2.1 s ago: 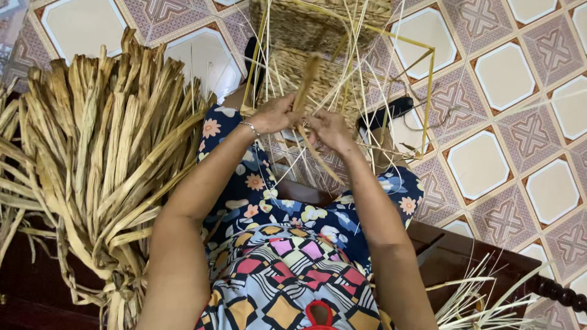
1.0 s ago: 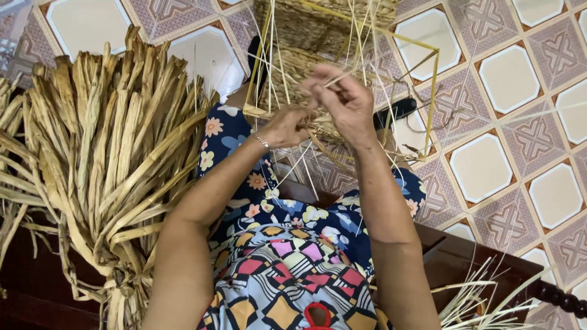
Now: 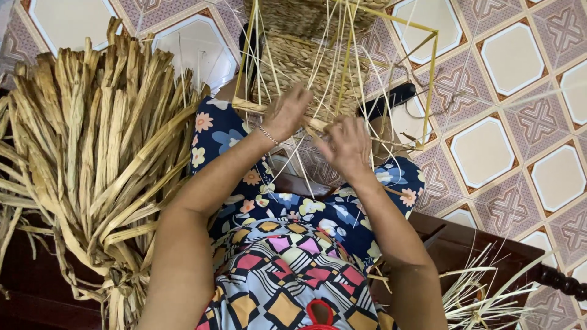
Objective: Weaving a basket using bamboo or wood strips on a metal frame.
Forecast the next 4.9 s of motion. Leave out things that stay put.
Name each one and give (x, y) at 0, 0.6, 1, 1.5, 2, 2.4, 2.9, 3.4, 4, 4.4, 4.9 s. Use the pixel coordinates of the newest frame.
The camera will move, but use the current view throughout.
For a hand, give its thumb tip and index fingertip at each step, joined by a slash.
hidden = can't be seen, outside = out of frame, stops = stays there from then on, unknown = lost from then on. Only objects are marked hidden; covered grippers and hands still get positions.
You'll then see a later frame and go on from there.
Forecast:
short dried water hyacinth strand: (344, 130) (348, 86) (342, 46) (333, 53) (336, 99) (358, 153) (333, 121) (328, 104) (323, 94) (346, 128) (345, 129)
tapered dried water hyacinth strand: (316, 134) (323, 133) (326, 133) (329, 132) (322, 130) (329, 141) (333, 143) (338, 145) stops
left hand: (297, 106)/(308, 95) (306, 110)/(306, 109) (299, 105)/(301, 100) (308, 125)/(315, 121) (314, 107)/(310, 105) (300, 104)/(315, 99) (317, 137)/(331, 112) (323, 118)/(329, 115) (323, 111)/(318, 95) (330, 122)/(330, 117) (329, 100)/(327, 93)
right hand: (314, 141)/(328, 131) (325, 114)/(327, 110) (317, 110)/(324, 94) (325, 112)/(322, 101) (330, 122)/(329, 119) (342, 150)/(351, 135) (346, 121)/(345, 119) (338, 115)/(344, 95) (334, 113)/(333, 106) (338, 112)/(340, 114) (335, 121)/(346, 123)

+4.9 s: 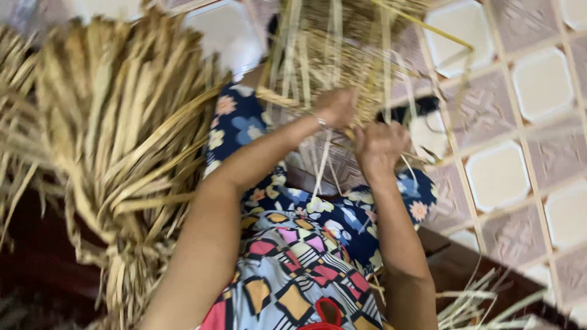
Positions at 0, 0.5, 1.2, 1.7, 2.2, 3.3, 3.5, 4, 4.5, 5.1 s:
yellow metal basket frame with thin ribs: (362, 69) (356, 74) (356, 78) (356, 78) (365, 75) (370, 75) (374, 73) (371, 74) (368, 76) (366, 77)
short dried water hyacinth strand: (367, 139) (350, 133) (357, 138) (363, 142) (371, 137) hidden hidden hidden hidden hidden
tapered dried water hyacinth strand: (359, 153) (359, 153) (359, 153) (359, 153) (359, 153) hidden hidden (442, 147) (376, 69) (378, 60)
flat dried water hyacinth strand: hidden hidden (283, 109) (513, 81) (532, 220) (416, 156) (425, 154) (431, 159) (425, 164) (425, 164)
left hand: (350, 110)/(349, 103) (278, 95)/(280, 95) (263, 133)/(257, 133) (191, 168)/(175, 129) (346, 118)/(344, 108) (345, 117)/(341, 111) (343, 117)/(343, 110) (343, 122)/(350, 124) (346, 126)/(346, 114) (347, 116)/(345, 102)
right hand: (355, 131)/(366, 134) (353, 130)/(362, 128) (299, 100)/(288, 94) (565, 40)/(554, 24) (583, 179)/(579, 163) (358, 133)/(365, 129) (355, 151)/(366, 131) (385, 125)/(390, 126) (358, 122)/(360, 124) (376, 130)/(372, 119)

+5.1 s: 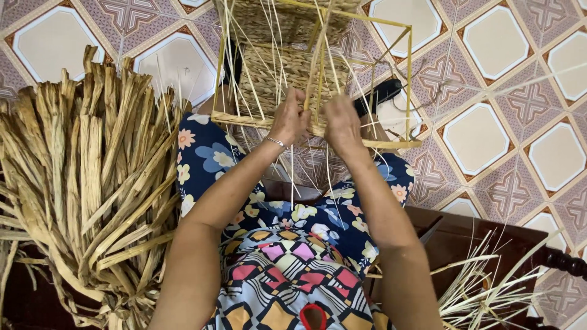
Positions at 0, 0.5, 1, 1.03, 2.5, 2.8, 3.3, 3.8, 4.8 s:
tapered dried water hyacinth strand: (319, 50) (318, 77) (327, 76) (327, 77) hidden hidden hidden hidden hidden
flat dried water hyacinth strand: (385, 144) (385, 144) (385, 144) (385, 144) (363, 138) (402, 151) (420, 105) (448, 143) (392, 156)
left hand: (307, 111)/(302, 97) (312, 120)/(312, 122) (308, 131)/(313, 124) (306, 130)/(314, 125) (319, 138)/(328, 119) (321, 129)/(336, 117) (318, 138)/(330, 113) (322, 124)/(329, 117) (332, 130)/(331, 124)
right hand: (340, 118)/(332, 108) (318, 102)/(319, 99) (335, 131)/(336, 129) (336, 134)/(336, 132) (356, 138)/(359, 121) (349, 118)/(345, 110) (345, 108)/(343, 99) (358, 120)/(359, 122) (339, 126)/(354, 125)

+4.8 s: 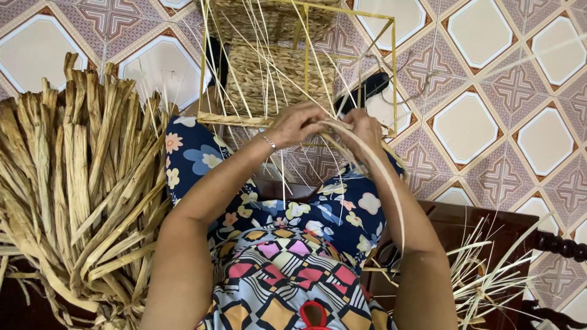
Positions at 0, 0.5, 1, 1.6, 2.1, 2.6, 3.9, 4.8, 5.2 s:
flat dried water hyacinth strand: (385, 151) (399, 152) (400, 168) (344, 140) (367, 153) (390, 170) (358, 152) stops
left hand: (323, 129)/(322, 123) (320, 124)/(311, 123) (308, 108)/(316, 97) (331, 143)/(327, 129) (329, 121)/(326, 122) (331, 110)/(332, 104) (347, 102)/(359, 54) (183, 38)/(180, 24) (123, 68)/(113, 60)
right hand: (331, 124)/(346, 122) (322, 126)/(344, 127) (330, 144)/(342, 126) (343, 112)/(350, 110) (343, 125)/(348, 126) (362, 140)/(369, 142) (352, 103)/(351, 103) (363, 97)/(366, 102) (377, 101)/(385, 98)

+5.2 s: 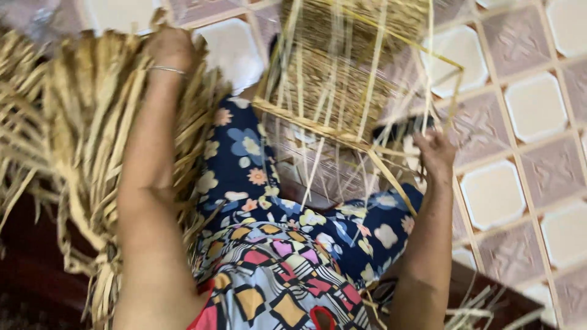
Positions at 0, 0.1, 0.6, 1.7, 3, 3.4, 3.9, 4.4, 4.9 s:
yellow metal basket frame with thin ribs: (358, 78) (353, 78) (352, 94) (358, 81) (362, 75) (363, 72) (359, 77) (365, 80) (360, 84)
flat dried water hyacinth strand: (393, 182) (393, 182) (393, 182) (393, 182) hidden hidden (400, 161) (407, 157) (415, 157)
long dried water hyacinth strand: (165, 37) (192, 33) (249, 108) hidden (471, 209) (476, 224) (479, 237) (486, 251) (430, 215)
left hand: (190, 45)/(183, 35) (202, 25)/(189, 27) (339, 22)/(331, 27) (374, 145)/(372, 142) (365, 146)/(360, 143) (363, 135)/(366, 109) (375, 132)/(366, 133) (370, 150)/(379, 140) (382, 154)/(374, 152)
right hand: (417, 133)/(426, 132) (429, 126)/(448, 119) (311, 69)/(312, 60) unknown

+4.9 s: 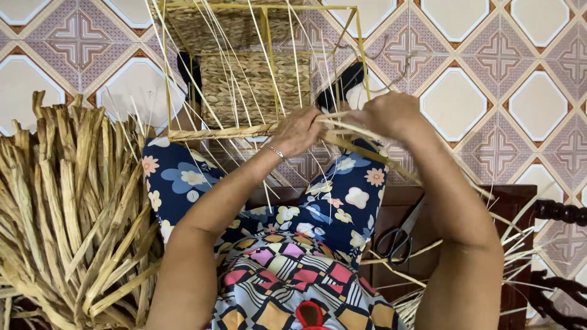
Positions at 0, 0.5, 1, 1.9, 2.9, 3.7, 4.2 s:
flat dried water hyacinth strand: (353, 116) (385, 122) (333, 132) (336, 131) hidden (340, 138) (342, 140)
long dried water hyacinth strand: (390, 165) (372, 162) (374, 186) (417, 158) (455, 122) (446, 139) (439, 154)
left hand: (323, 126)/(317, 126) (315, 126)/(311, 123) (311, 116)/(304, 88) (321, 119)/(325, 116) (324, 145)/(331, 126) (327, 129)/(320, 129) (324, 118)/(318, 95)
right hand: (346, 123)/(369, 129) (325, 121)/(342, 114) (340, 134)/(341, 132) (345, 148)/(347, 144) (339, 126)/(336, 119) (331, 123)/(345, 113) (346, 133)/(360, 129)

